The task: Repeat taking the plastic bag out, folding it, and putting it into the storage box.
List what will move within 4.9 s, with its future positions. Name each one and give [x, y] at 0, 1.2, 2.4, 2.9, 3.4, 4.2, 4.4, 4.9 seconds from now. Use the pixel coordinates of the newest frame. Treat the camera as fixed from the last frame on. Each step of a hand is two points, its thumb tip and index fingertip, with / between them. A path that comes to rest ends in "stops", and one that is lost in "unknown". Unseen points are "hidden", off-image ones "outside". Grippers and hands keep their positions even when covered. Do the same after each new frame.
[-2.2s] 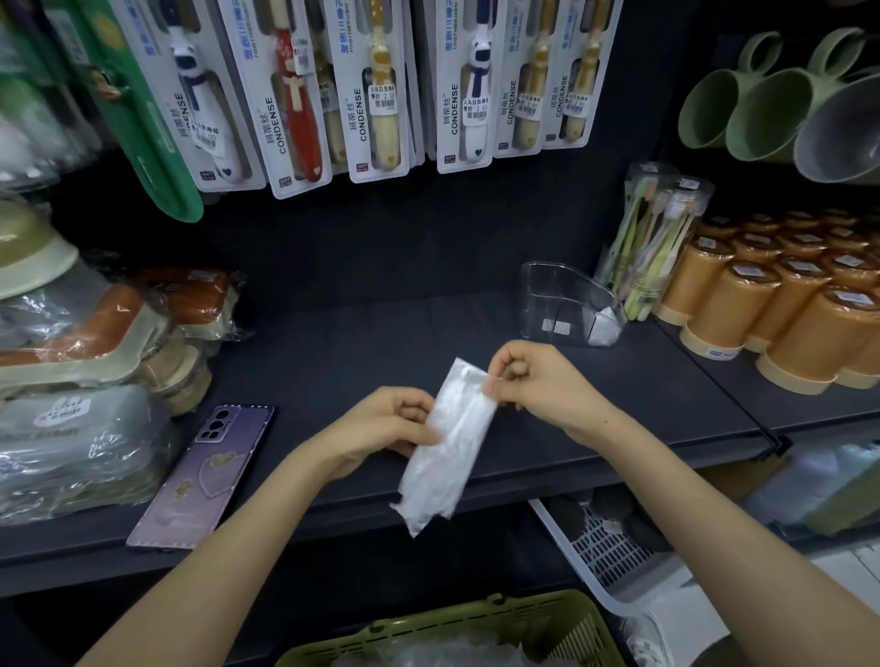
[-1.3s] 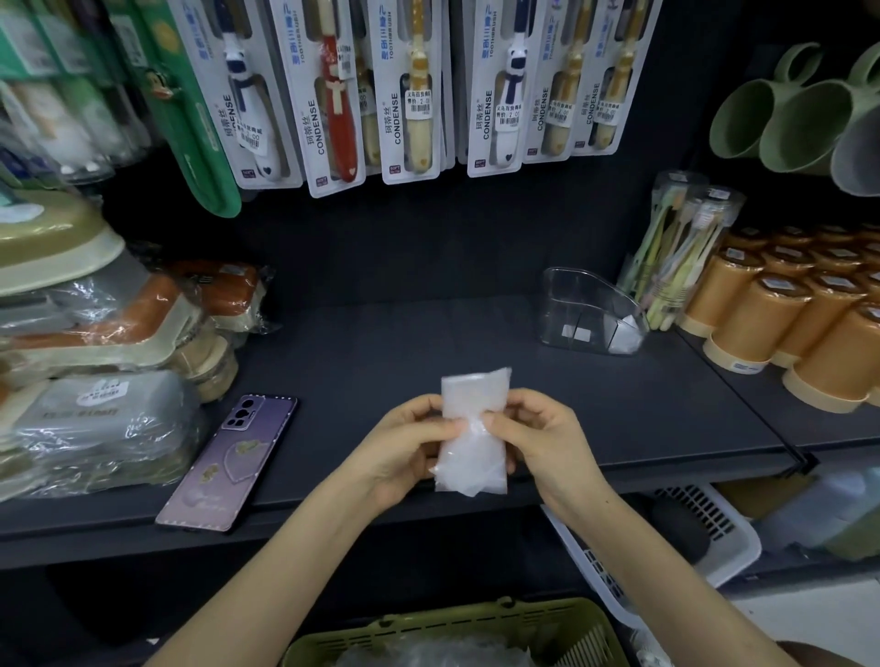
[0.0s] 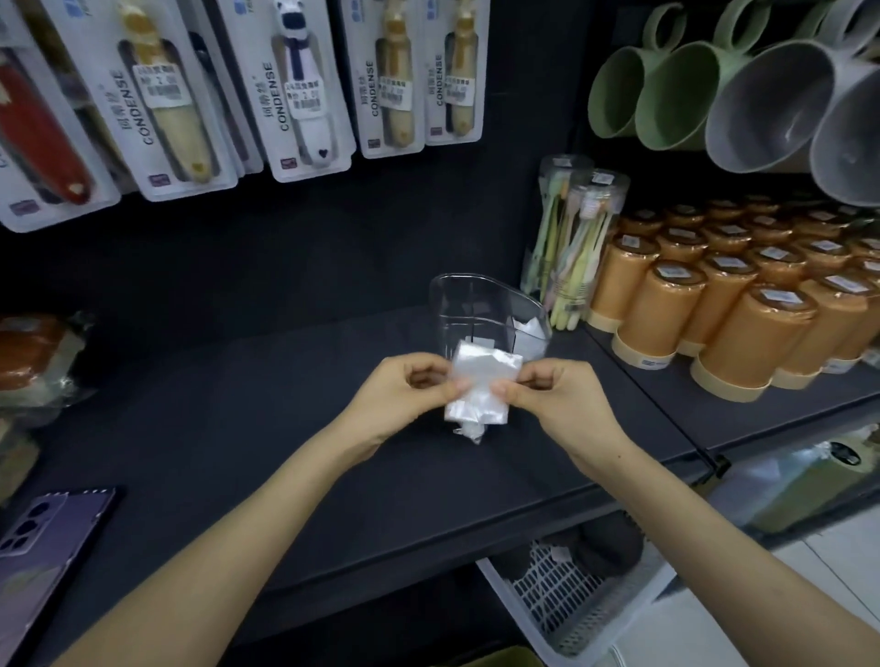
translucent plastic bag: [481, 386] [567, 344] [524, 373] stops
clear plastic storage box: [488, 320] [491, 324] [481, 352] [482, 353] [484, 355] [483, 354] [485, 354] [490, 347]
left hand: [470, 385]/[469, 376] [469, 342]/[437, 285] [465, 399]/[427, 320] [469, 400]/[430, 321] [462, 399]/[430, 320] [459, 391]/[432, 319] [463, 385]/[428, 313] [468, 359]/[426, 303]
right hand: [490, 385]/[497, 397] [573, 347]/[581, 355] [530, 384]/[540, 349] [540, 373]/[545, 372] [515, 405]/[532, 380] [506, 397]/[517, 355] [520, 375]/[541, 346] [552, 381]/[566, 372]

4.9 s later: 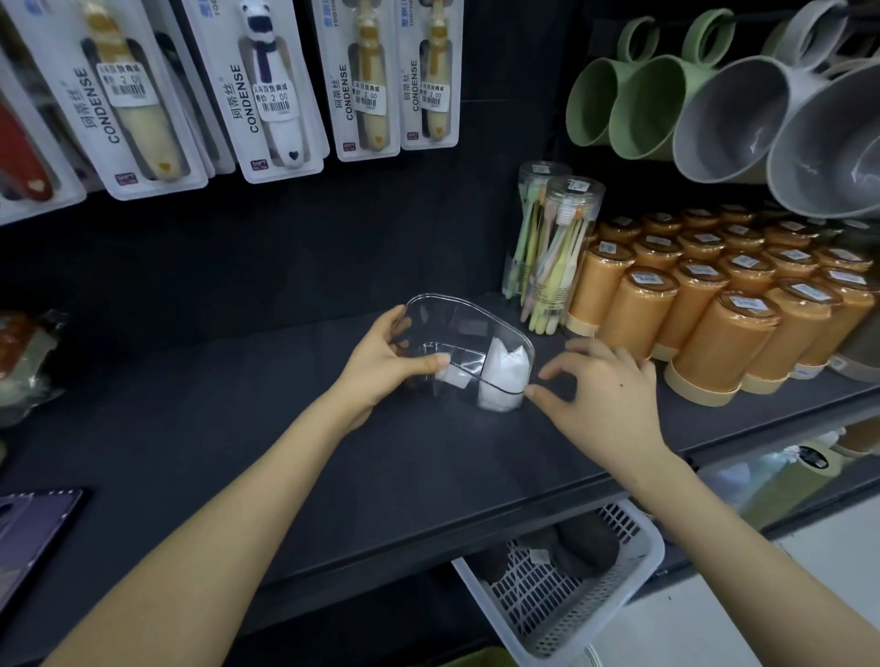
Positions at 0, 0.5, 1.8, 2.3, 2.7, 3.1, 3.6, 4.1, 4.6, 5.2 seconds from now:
translucent plastic bag: hidden hidden outside outside outside outside outside outside outside [120, 646]
left hand: [444, 361]/[406, 305] [381, 427]/[339, 364] outside outside/[89, 663] outside outside/[118, 659] outside outside outside outside
right hand: [526, 384]/[540, 375] [477, 620]/[482, 633] [308, 588]/[335, 552] outside outside outside outside/[212, 620] outside/[120, 636] outside [418, 457]/[438, 512]

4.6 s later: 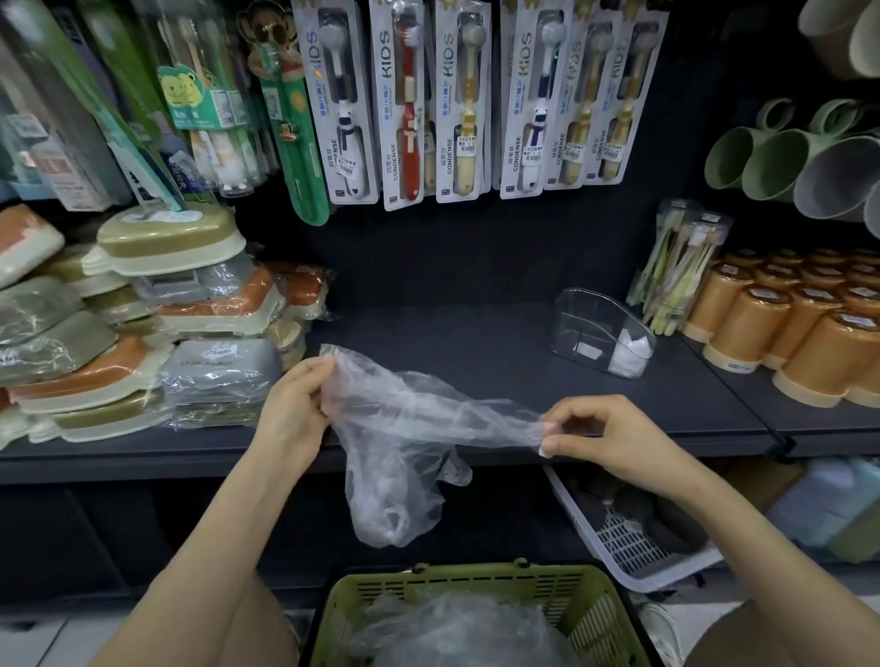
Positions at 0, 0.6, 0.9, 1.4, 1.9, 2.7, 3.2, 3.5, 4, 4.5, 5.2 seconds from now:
translucent plastic bag: [406, 437] [429, 421] [458, 441] [478, 379] [451, 354] [462, 361] [464, 389] [467, 387] [459, 386] stops
left hand: [334, 355]/[342, 364] [361, 331]/[370, 342] [460, 331]/[458, 349] [419, 376]/[420, 398] [418, 379]/[418, 375] [354, 390]/[353, 385] [364, 421]/[359, 407] [406, 424]/[404, 405] [381, 381]/[383, 375] [401, 327]/[399, 339] [393, 318]/[399, 327]
right hand: [535, 447]/[540, 444] [587, 367]/[594, 404] [455, 376]/[462, 357] [468, 285]/[484, 303] [472, 300]/[505, 271] [564, 417]/[563, 404] [593, 410]/[587, 403] [533, 398]/[527, 378] [522, 366]/[532, 340] [523, 353]/[520, 358] [548, 345]/[545, 339]

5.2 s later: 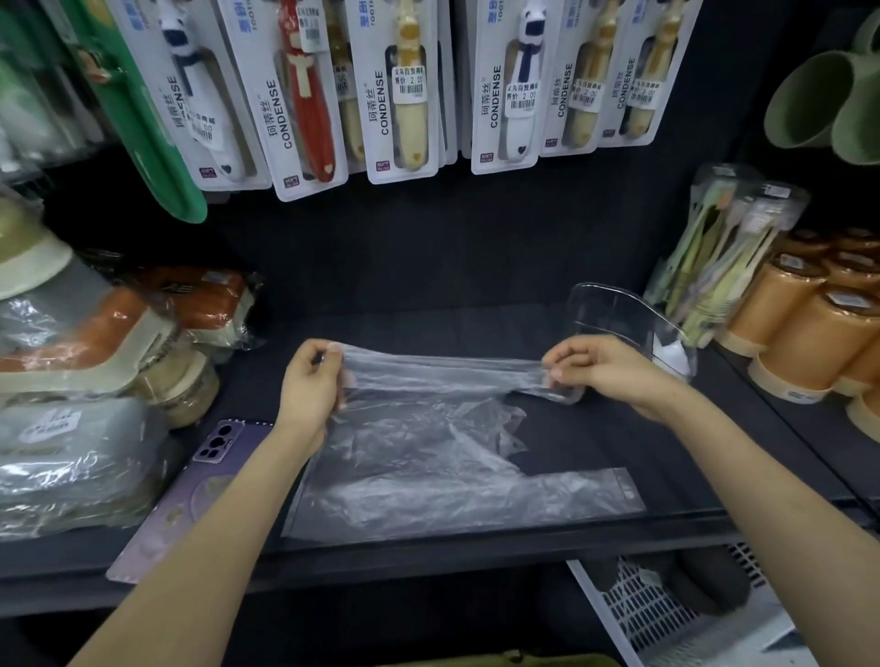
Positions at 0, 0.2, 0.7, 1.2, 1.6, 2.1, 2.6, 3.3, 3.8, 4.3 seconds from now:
translucent plastic bag: [426, 447] [424, 440] [423, 439] [433, 447] [425, 457] [417, 451] [437, 449] [426, 457] [426, 457] [423, 482]
left hand: [335, 344]/[343, 356] [330, 344]/[339, 352] [334, 343]/[341, 355] [354, 354]/[339, 367] [386, 394]/[377, 366] [394, 447]/[383, 384] [386, 449]/[366, 401] [379, 395]/[366, 353] [372, 387]/[362, 349] [301, 516]/[362, 517]
right hand: [548, 375]/[542, 366] [553, 383]/[562, 364] [576, 360]/[573, 357] [591, 347]/[577, 330] [445, 388]/[452, 362] [405, 415]/[414, 369] [498, 463]/[498, 396] [394, 389]/[409, 349] [459, 437]/[459, 396] [469, 533]/[468, 541]

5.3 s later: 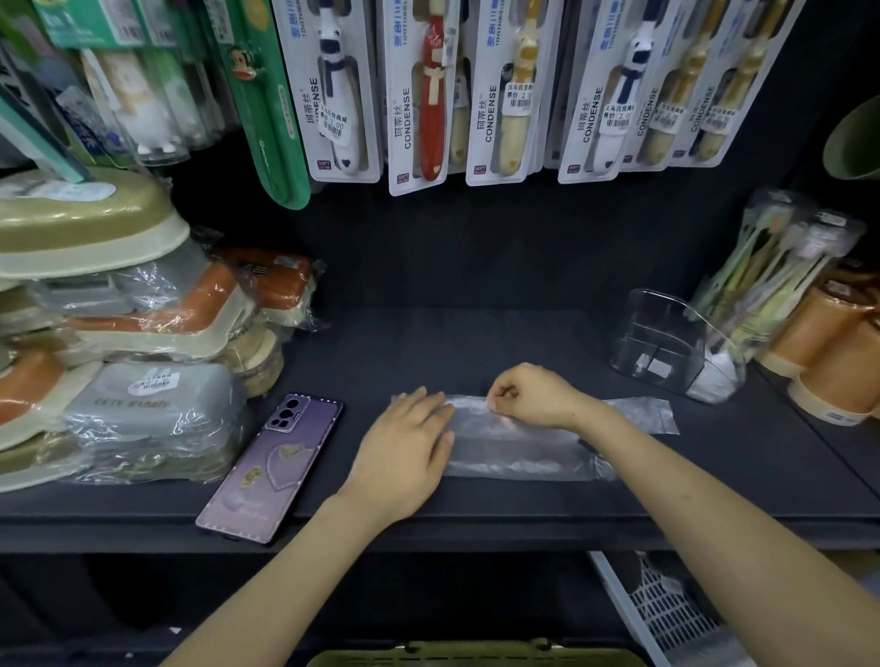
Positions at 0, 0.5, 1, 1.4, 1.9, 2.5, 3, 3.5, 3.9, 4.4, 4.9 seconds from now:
translucent plastic bag: [502, 440] [497, 439] [517, 445] [506, 441] [497, 431] [484, 424] [505, 427] [514, 428] [523, 431] [542, 466] [510, 460]
left hand: [453, 432]/[447, 410] [467, 451]/[439, 389] [461, 454]/[440, 391] [463, 454]/[437, 389] [437, 413]/[407, 444] [401, 395]/[394, 394] [457, 418]/[446, 382] [484, 435]/[459, 384] [480, 431]/[460, 384] [486, 438]/[470, 407] [552, 475]/[560, 465]
right hand: [490, 402]/[487, 413] [503, 385]/[496, 371] [603, 434]/[597, 397] [533, 476]/[533, 481] [534, 412]/[533, 428] [534, 410]/[553, 435] [534, 413]/[554, 428] [484, 434]/[475, 414] [596, 412]/[591, 383] [611, 473]/[617, 481] [591, 463]/[603, 469]

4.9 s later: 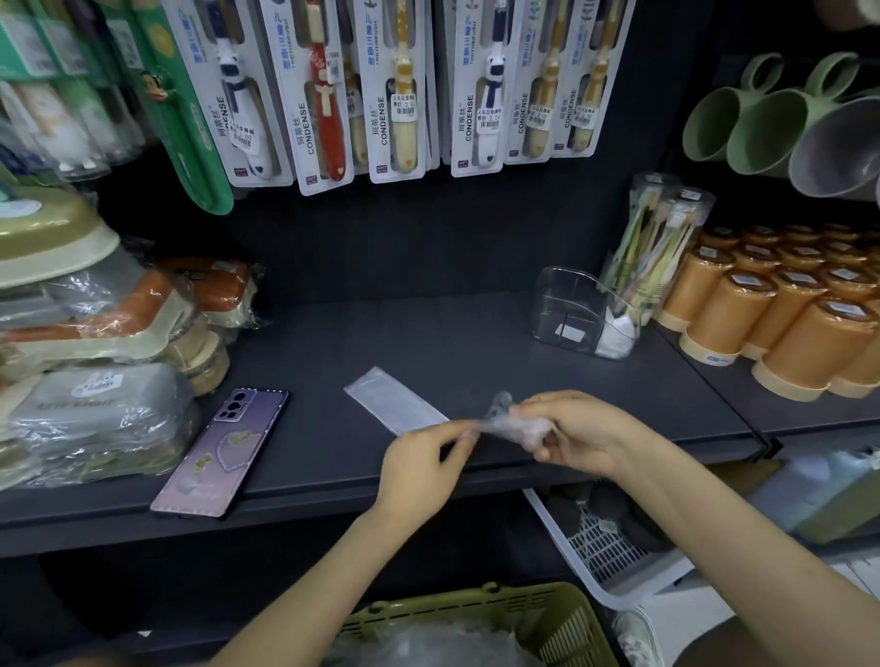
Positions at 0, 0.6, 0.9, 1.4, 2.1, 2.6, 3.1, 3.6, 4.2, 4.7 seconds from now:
translucent plastic bag: [437, 419] [409, 394] [416, 398] [427, 421] [453, 429] [430, 422] [447, 423] [451, 423] [459, 430] [448, 413]
left hand: [474, 428]/[483, 421] [416, 393]/[430, 401] [421, 397]/[429, 393] [386, 367]/[368, 358] [438, 403]/[435, 373] [401, 391]/[391, 366] [432, 412]/[433, 378] [428, 412]/[423, 373] [462, 415]/[465, 413] [458, 413]/[461, 387]
right hand: [503, 413]/[511, 415] [434, 401]/[434, 413] [436, 402]/[441, 418] [455, 426]/[467, 435] [484, 388]/[482, 388] [473, 420]/[462, 385] [479, 425]/[476, 382] [495, 421]/[496, 426] [487, 370]/[476, 342] [458, 404]/[449, 398]

